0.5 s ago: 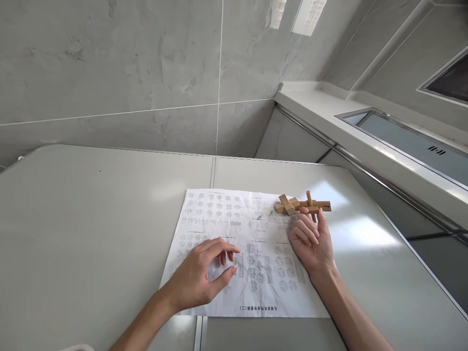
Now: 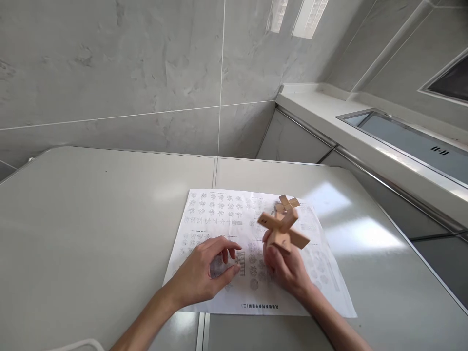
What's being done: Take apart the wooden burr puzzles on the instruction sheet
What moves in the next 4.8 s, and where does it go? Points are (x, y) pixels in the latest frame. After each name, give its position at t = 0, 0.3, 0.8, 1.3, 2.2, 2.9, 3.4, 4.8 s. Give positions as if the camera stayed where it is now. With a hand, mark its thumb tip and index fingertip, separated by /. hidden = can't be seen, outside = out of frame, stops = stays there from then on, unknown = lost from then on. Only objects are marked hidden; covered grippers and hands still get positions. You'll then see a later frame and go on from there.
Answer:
flat notched wooden slat marked 1: (276, 226) (251, 245) (238, 258) (240, 255) (240, 251) (232, 256) (214, 236) (199, 218)
flat slotted wooden slat marked 2: (277, 235) (252, 253) (241, 266) (233, 257) (234, 252) (231, 258) (240, 243) (242, 239)
flat notched wooden slat marked 3: (278, 239) (248, 264) (239, 273) (235, 266) (237, 266) (223, 269) (239, 250) (240, 249)
left hand: (238, 268)/(241, 253) (244, 302)/(235, 234) (243, 315)/(242, 243) (235, 296)/(231, 237) (241, 301)/(235, 241) (239, 279)/(226, 225) (221, 248)/(209, 216) (226, 250)/(214, 215)

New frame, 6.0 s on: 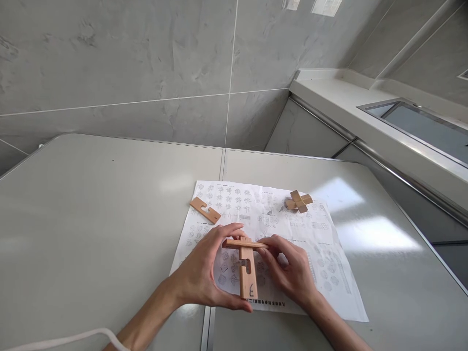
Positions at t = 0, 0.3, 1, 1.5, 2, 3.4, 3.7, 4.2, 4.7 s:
flat slotted wooden slat marked 2: (246, 244) (247, 241) (250, 235) (248, 239) (249, 240) (254, 227) (251, 232) (246, 238) (245, 236)
flat notched wooden slat marked 3: (247, 268) (249, 270) (243, 261) (234, 253) (233, 254) (236, 246) (242, 257) (244, 257) (244, 254)
left hand: (252, 315)/(244, 226) (254, 316)/(245, 228) (252, 306)/(239, 222) (246, 264)/(237, 245) (243, 261)/(238, 237) (238, 246)/(242, 245) (242, 254)/(241, 259) (244, 258)/(240, 260) (244, 255)/(239, 254)
right hand: (261, 247)/(258, 249) (262, 245)/(259, 247) (265, 243)/(262, 244) (262, 248)/(264, 256) (260, 252)/(264, 263) (267, 240)/(269, 243) (265, 241)/(266, 245) (262, 243)/(261, 246) (263, 240)/(259, 243)

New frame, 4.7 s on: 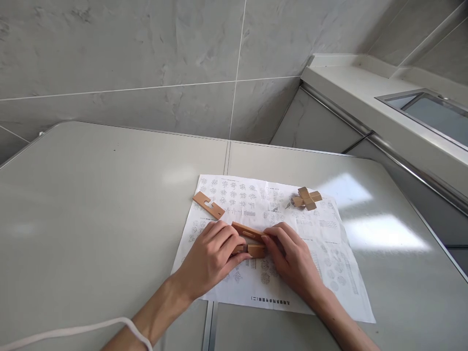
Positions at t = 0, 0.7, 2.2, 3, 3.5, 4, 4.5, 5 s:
flat notched wooden slat marked 1: (208, 205) (208, 205) (207, 202) (214, 200) (214, 195) stops
flat slotted wooden slat marked 2: (249, 232) (250, 238) (209, 220) (212, 211) (212, 205) stops
flat notched wooden slat marked 3: (249, 251) (249, 254) (208, 234) (208, 223) (206, 216) stops
left hand: (248, 251)/(243, 251) (247, 250)/(250, 246) (212, 241)/(203, 194) (214, 231)/(205, 193) (212, 221)/(202, 193) (223, 237)/(217, 240) (238, 256)/(231, 265) (238, 253)/(230, 263)
right hand: (268, 236)/(264, 240) (265, 238)/(261, 242) (264, 239)/(261, 237) (265, 239)/(261, 238) (265, 239)/(260, 238) (270, 232)/(266, 238) (286, 220)/(280, 231) (289, 217)/(283, 229)

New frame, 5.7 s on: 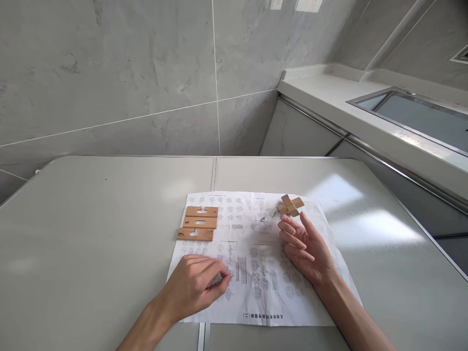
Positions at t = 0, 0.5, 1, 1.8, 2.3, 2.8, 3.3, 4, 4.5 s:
notched wooden block with numbered end: (290, 206) (290, 206) (290, 208) (239, 273) (235, 266) (236, 262) (234, 259) (245, 252) (248, 248)
notched wooden block: (292, 206) (292, 206) (293, 206) (239, 269) (236, 275) (232, 266) (231, 265) (239, 254) (242, 249)
notched wooden block: hidden hidden hidden (238, 280) (234, 290) (230, 279) (230, 279) (232, 278) (235, 273)
left hand: (227, 271)/(219, 284) (220, 271)/(217, 282) (221, 272)/(218, 282) (231, 304)/(237, 249) (237, 307)/(237, 256) (239, 304)/(230, 250) (241, 300)/(231, 251) (243, 291)/(234, 248) (239, 279)/(240, 251)
right hand: (299, 213)/(285, 219) (304, 212)/(298, 208) (298, 214)/(295, 217) (241, 295)/(252, 322) (238, 294)/(240, 298) (240, 277)/(239, 276) (243, 273)/(240, 271) (251, 264)/(246, 260) (253, 260)/(249, 256)

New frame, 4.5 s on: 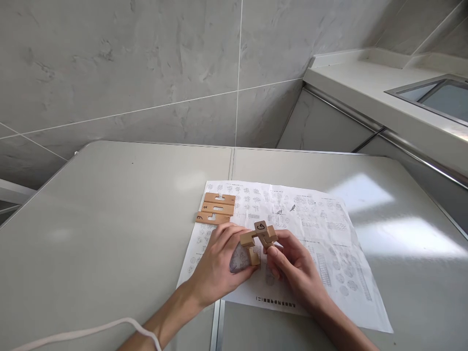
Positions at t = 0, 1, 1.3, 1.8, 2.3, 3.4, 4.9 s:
notched wooden block with numbered end: (263, 235) (257, 244) (256, 243) (257, 243) (265, 234) (260, 251) (219, 231)
notched wooden block: (257, 236) (252, 241) (254, 241) (251, 236) (238, 236) (242, 261) (216, 249)
notched wooden block: (253, 253) (253, 255) (253, 255) (253, 255) (253, 255) (249, 260) (217, 244)
left hand: (253, 263)/(255, 237) (245, 248)/(250, 245) (246, 248)/(249, 247) (246, 246)/(246, 246) (238, 242)/(228, 256) (256, 276)/(254, 239) (231, 233)/(216, 210)
right hand: (269, 246)/(264, 242) (263, 254)/(256, 251) (263, 252)/(258, 249) (261, 255)/(262, 256) (267, 247)/(275, 253) (264, 259)/(272, 266) (260, 256)/(261, 266)

